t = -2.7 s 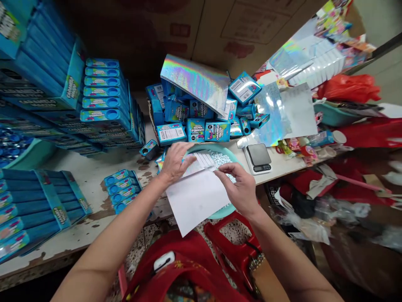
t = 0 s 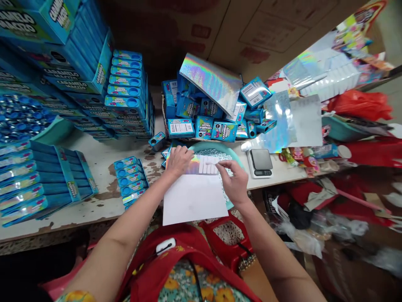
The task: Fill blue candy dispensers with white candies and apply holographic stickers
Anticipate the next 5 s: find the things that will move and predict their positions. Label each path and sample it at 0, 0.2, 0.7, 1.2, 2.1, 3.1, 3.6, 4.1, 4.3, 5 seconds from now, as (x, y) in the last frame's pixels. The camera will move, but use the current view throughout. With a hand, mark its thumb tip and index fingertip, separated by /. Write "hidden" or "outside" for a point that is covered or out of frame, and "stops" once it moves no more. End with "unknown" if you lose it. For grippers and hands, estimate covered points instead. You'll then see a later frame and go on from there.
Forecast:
holographic sticker sheet with white backing: (195, 190) (191, 190) (184, 191) (184, 191) (195, 189) (193, 191) (193, 191) (193, 191) (186, 190) (190, 193)
holographic sticker strip: hidden (196, 168) (124, 191) (134, 188) (135, 186) hidden hidden hidden hidden hidden
holographic sticker strip: hidden hidden hidden hidden hidden (158, 181) (129, 179) stops
left hand: (195, 156)/(194, 154) (192, 168)/(195, 151) (111, 199)/(115, 194) (122, 194)/(123, 188) (187, 157)/(184, 156) (153, 185)/(157, 190) (115, 184)/(119, 180) (114, 175)/(115, 167) (154, 153)/(153, 144) (185, 154)/(185, 158)
right hand: (218, 166)/(217, 165) (205, 172)/(206, 172) (126, 191)/(126, 192) (136, 188)/(138, 181) (200, 164)/(200, 155) (160, 179)/(162, 180) (131, 179)/(135, 178) (148, 173)/(144, 161) (190, 165)/(189, 159) (191, 168)/(196, 156)

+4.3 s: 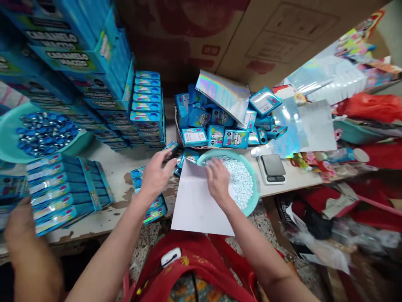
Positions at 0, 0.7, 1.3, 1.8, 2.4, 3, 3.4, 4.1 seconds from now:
holographic sticker strip: hidden hidden (210, 177) (138, 183) (144, 179) (144, 179) (144, 179) hidden
left hand: (174, 162)/(171, 153) (199, 162)/(199, 165) (201, 164)/(199, 154) (130, 190)/(130, 185) (126, 184)/(126, 182) (193, 169)/(191, 171) (190, 168)/(189, 171) (140, 182)/(142, 180)
right hand: (207, 173)/(205, 166) (205, 175)/(209, 163) (222, 176)/(224, 177) (142, 184)/(142, 184) (154, 179)/(150, 168) (209, 174)/(210, 165) (208, 176)/(207, 172) (150, 175)/(151, 176)

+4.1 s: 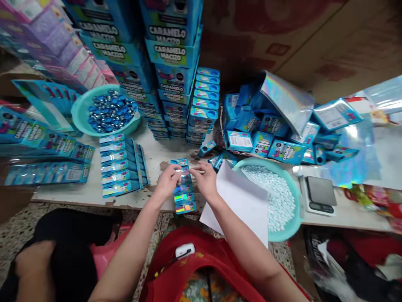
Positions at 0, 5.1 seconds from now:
tall stack of blue candy dispensers: (206, 94) (182, 185)
right hand: (193, 169)/(193, 170) (193, 236)/(199, 218)

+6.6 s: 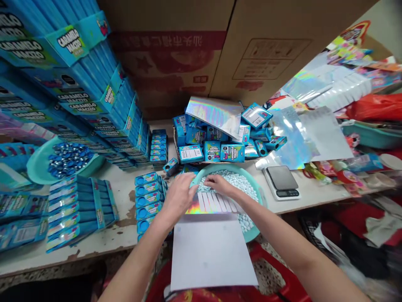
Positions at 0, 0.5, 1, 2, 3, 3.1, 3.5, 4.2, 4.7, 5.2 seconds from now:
holographic sticker sheet with white backing: (210, 235) (224, 220) (215, 216) (201, 233) (220, 218) (221, 215) (218, 218) (215, 218) (206, 223) (206, 223)
holographic sticker strip: hidden hidden (203, 193) (140, 243) (152, 233) stops
holographic sticker strip: hidden hidden hidden hidden hidden hidden hidden (209, 190) (147, 225) (151, 220)
left hand: (196, 184)/(197, 176) (198, 186)/(198, 190) (196, 182)/(197, 186) (125, 250)/(128, 248) (191, 186)/(188, 181) (189, 186)/(189, 184) (189, 187)/(191, 187) (191, 181)/(188, 171) (133, 235)/(139, 229) (141, 226)/(143, 219)
right hand: (202, 180)/(204, 184) (210, 187)/(208, 184) (211, 192)/(207, 191) (146, 240)/(148, 241) (197, 192)/(204, 179) (197, 190)/(201, 177) (200, 194)/(199, 185) (215, 191)/(217, 192) (149, 226)/(152, 227) (153, 221)/(156, 212)

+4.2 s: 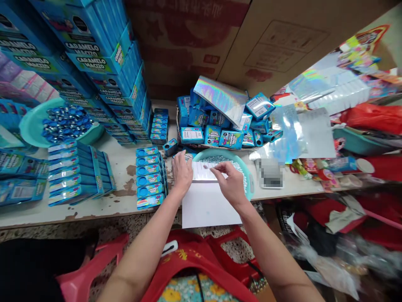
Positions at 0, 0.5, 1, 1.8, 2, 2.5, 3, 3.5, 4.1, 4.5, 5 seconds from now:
holographic sticker strip: (207, 169) (145, 194) (149, 191) stops
holographic sticker strip: hidden hidden hidden hidden hidden (183, 174) (143, 180) (149, 180) stops
left hand: (190, 160)/(188, 152) (135, 198)/(140, 195) (139, 196)/(141, 191) (183, 167)/(185, 167) (184, 168)/(186, 168) (186, 183)/(187, 186) (134, 183)/(135, 180) (132, 175)/(131, 171) (183, 170)/(185, 171) (183, 170)/(185, 171) (193, 177)/(195, 180)
right hand: (213, 168)/(214, 170) (150, 193)/(152, 194) (153, 191)/(155, 183) (190, 171)/(190, 161) (193, 175)/(190, 172) (189, 177)/(192, 176) (147, 179)/(149, 180) (182, 161)/(179, 158) (187, 172)/(184, 160) (194, 171)/(192, 171) (197, 174)/(199, 176)

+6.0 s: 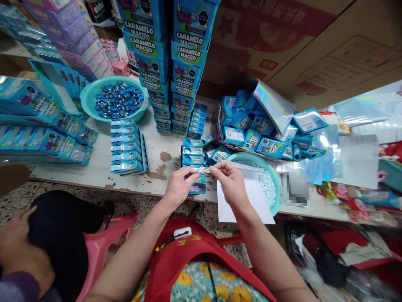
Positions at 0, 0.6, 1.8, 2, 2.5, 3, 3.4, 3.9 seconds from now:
holographic sticker sheet with white backing: (244, 195) (244, 195) (244, 195) (243, 191) (310, 222) (292, 209) (292, 236) (293, 240)
holographic sticker strip: (203, 170) (205, 171) (195, 157) stops
left hand: (199, 173)/(199, 176) (193, 171)/(197, 160) unknown
right hand: (211, 168)/(213, 170) (213, 171)/(217, 174) (206, 157)/(212, 149) (231, 169)/(235, 154) (357, 281)/(355, 263) outside/(382, 248) outside (373, 284)/(369, 272)

